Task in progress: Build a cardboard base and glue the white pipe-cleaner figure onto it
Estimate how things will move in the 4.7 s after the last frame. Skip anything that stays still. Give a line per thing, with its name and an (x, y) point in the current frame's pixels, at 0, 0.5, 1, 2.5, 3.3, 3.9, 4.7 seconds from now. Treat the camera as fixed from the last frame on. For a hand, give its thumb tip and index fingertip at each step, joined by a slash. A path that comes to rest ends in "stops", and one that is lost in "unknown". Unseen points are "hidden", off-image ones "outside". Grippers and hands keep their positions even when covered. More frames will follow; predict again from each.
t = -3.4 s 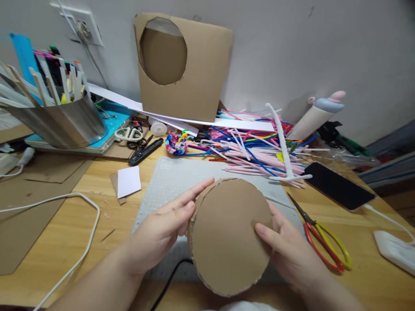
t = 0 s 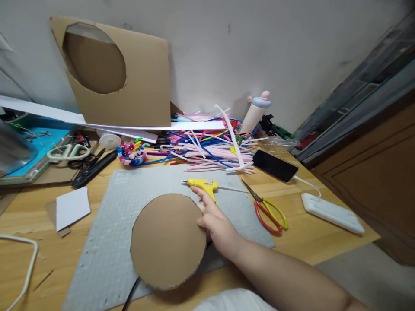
round cardboard base: (169, 241) (171, 227) (165, 230) (173, 217) (133, 212) (159, 225) (173, 211)
yellow hot glue gun: (205, 187) (205, 187) (205, 187) (205, 187) (205, 190) (217, 177) (226, 188)
right hand: (199, 224)/(190, 190) (205, 215)/(197, 187) (196, 211)/(192, 186) (201, 197)/(186, 201) (209, 195)/(221, 203) (222, 194)/(219, 190) (219, 198)/(215, 192)

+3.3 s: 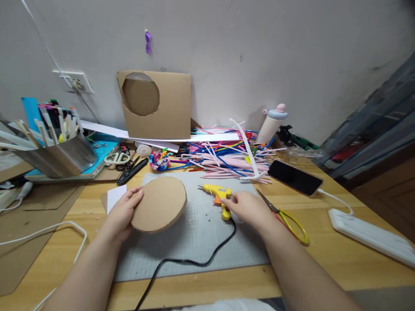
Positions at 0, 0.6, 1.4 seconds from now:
round cardboard base: (159, 205) (179, 218) (190, 209)
yellow hot glue gun: (220, 195) (231, 183) (238, 192)
left hand: (148, 191)/(146, 188) (169, 196)/(169, 190) (189, 226)/(185, 191)
right hand: (222, 198)/(233, 207) (231, 195)/(229, 192) (230, 200)/(226, 194)

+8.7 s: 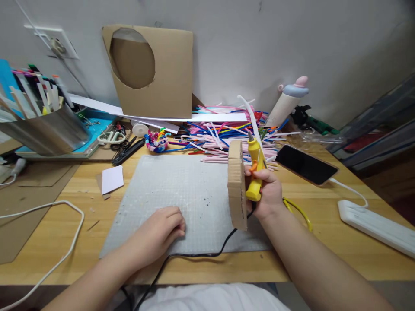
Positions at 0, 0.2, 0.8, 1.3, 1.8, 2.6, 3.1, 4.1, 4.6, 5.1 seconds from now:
round cardboard base: (237, 185) (236, 186) (237, 185) (235, 186) (234, 187) (232, 186) (233, 187) (263, 199) (284, 208) (266, 197)
left hand: (181, 229)/(182, 236) (191, 233)/(191, 234) (191, 230)/(189, 236) (191, 234)/(190, 234) (192, 233)/(193, 236) (194, 234)/(191, 237) (176, 222)/(172, 228) (218, 246)/(225, 220) (221, 296)/(238, 269) (109, 253)/(114, 224)

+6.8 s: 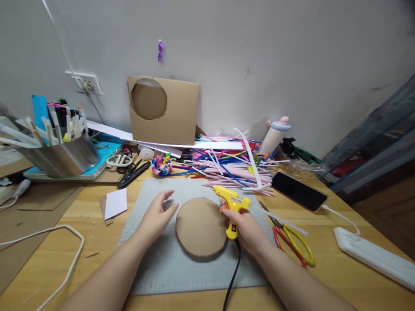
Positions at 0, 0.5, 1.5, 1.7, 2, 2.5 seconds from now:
round cardboard base: (202, 228) (196, 228) (192, 227) stops
yellow hot glue gun: (233, 205) (233, 208) (234, 215) stops
white pipe-cleaner figure: (252, 160) (252, 160) (252, 160) (246, 161) (250, 156) (236, 160)
left hand: (178, 204)/(176, 191) (193, 253)/(196, 208) (195, 230)/(198, 222) (193, 227)/(197, 221) stops

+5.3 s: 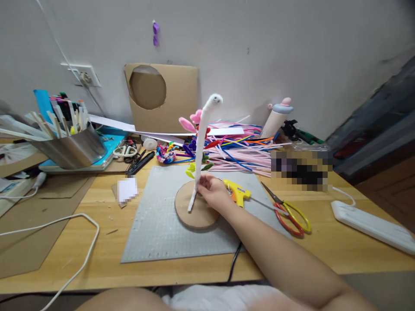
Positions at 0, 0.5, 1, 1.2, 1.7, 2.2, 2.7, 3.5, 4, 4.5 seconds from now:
white pipe-cleaner figure: (200, 147) (199, 150) (192, 155) (193, 151) (189, 148) (191, 154) (195, 146) (194, 152) (193, 152) (194, 148)
right hand: (197, 186)/(195, 182) (200, 187)/(199, 171) (213, 212)/(208, 210) (209, 221)/(205, 218) (202, 227)/(189, 223) (201, 228)/(191, 223) (208, 210)/(199, 197) (204, 219)/(198, 198) (204, 219)/(198, 201) (204, 220)/(198, 202)

